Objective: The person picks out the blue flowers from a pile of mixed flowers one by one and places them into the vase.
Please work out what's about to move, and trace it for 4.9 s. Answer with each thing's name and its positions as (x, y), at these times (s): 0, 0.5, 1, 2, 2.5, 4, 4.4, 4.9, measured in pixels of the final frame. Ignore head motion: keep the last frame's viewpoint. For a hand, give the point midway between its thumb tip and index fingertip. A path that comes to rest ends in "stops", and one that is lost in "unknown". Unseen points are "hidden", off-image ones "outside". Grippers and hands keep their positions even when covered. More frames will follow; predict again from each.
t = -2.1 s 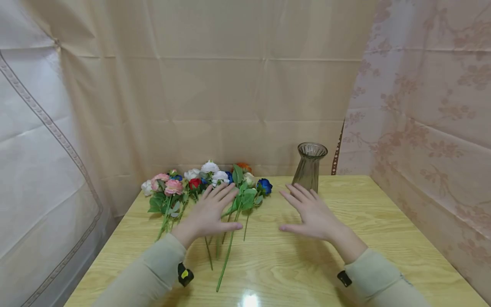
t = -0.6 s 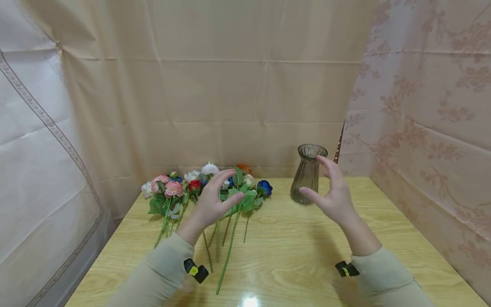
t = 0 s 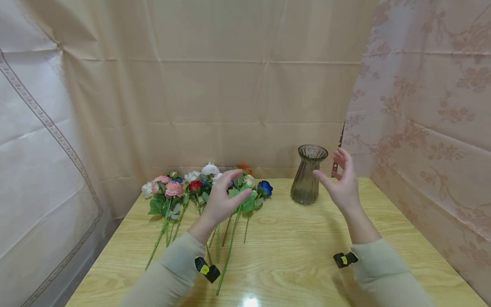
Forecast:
smoky ribbed glass vase: (308, 176) (308, 176) (308, 176) (308, 176) (307, 175) (306, 179) (304, 183) (301, 191)
left hand: (248, 181) (253, 180) (256, 181) (262, 186) (264, 187) (263, 188) (261, 193) (256, 202)
right hand: (327, 159) (330, 158) (327, 161) (316, 169) (311, 171) (311, 174) (308, 178) (305, 186)

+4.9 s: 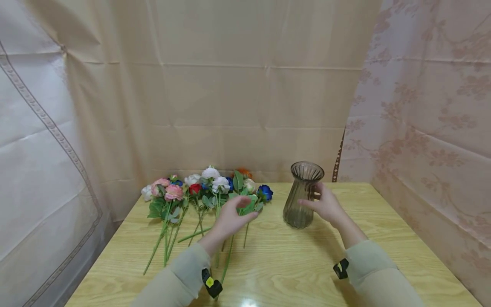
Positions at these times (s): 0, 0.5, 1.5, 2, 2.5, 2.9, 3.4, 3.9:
smoky ribbed glass vase: (302, 195) (303, 204) (306, 213) stops
left hand: (256, 206) (249, 217) (246, 217) (252, 206) (260, 193) (263, 195) (262, 207) (259, 225)
right hand: (305, 190) (306, 200) (308, 207) unknown

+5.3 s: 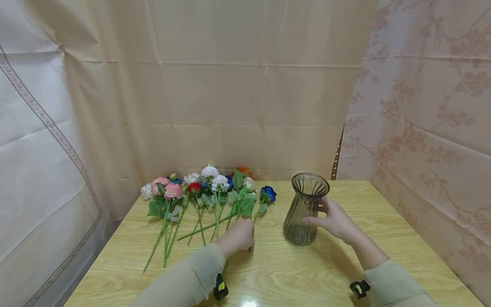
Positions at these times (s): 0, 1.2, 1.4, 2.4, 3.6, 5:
blue rose with stem: (268, 194) (268, 194) (274, 197) (275, 199) (254, 170) (219, 147)
left hand: (250, 239) (252, 229) (252, 229) (252, 230) (244, 214) (223, 201)

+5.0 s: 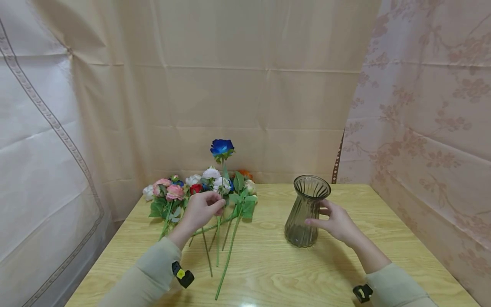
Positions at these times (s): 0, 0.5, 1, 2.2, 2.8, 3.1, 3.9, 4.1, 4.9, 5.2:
blue rose with stem: (222, 148) (222, 157) (222, 161) (226, 161) (232, 162) (236, 162) (252, 166) (254, 167) (264, 171) (267, 173)
left hand: (225, 203) (225, 213) (226, 217) (229, 217) (232, 218) (234, 219) (246, 223) (249, 224) (258, 229) (261, 231)

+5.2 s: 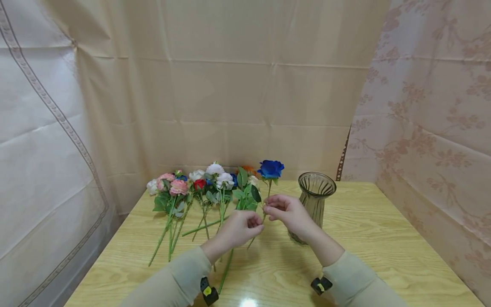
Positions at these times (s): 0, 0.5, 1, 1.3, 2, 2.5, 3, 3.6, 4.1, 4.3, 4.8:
blue rose with stem: (271, 170) (273, 171) (276, 165) (280, 159) (305, 139) (335, 123) (353, 115) (369, 110) (371, 104) (368, 106) (357, 115)
left hand: (264, 228) (264, 228) (260, 219) (254, 213) (259, 206) (265, 196) (272, 191) (280, 187) (289, 183) (293, 183) (298, 188)
right hand: (265, 205) (266, 206) (269, 200) (272, 196) (290, 181) (311, 163) (329, 154) (343, 148) (348, 143) (348, 143) (342, 150)

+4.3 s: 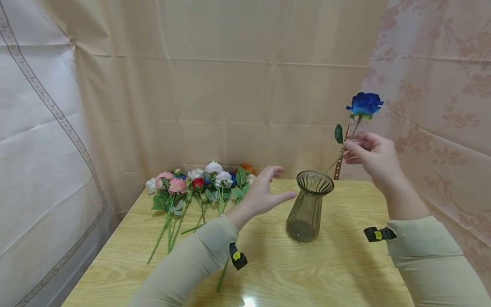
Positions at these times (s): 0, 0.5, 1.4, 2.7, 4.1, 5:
blue rose with stem: (365, 105) (354, 114) (332, 143) (308, 173) stops
left hand: (291, 181) (296, 186) (295, 198) (292, 197) (283, 201) (275, 208)
right hand: (345, 141) (339, 149) (323, 173) (330, 168) (331, 180) (317, 196)

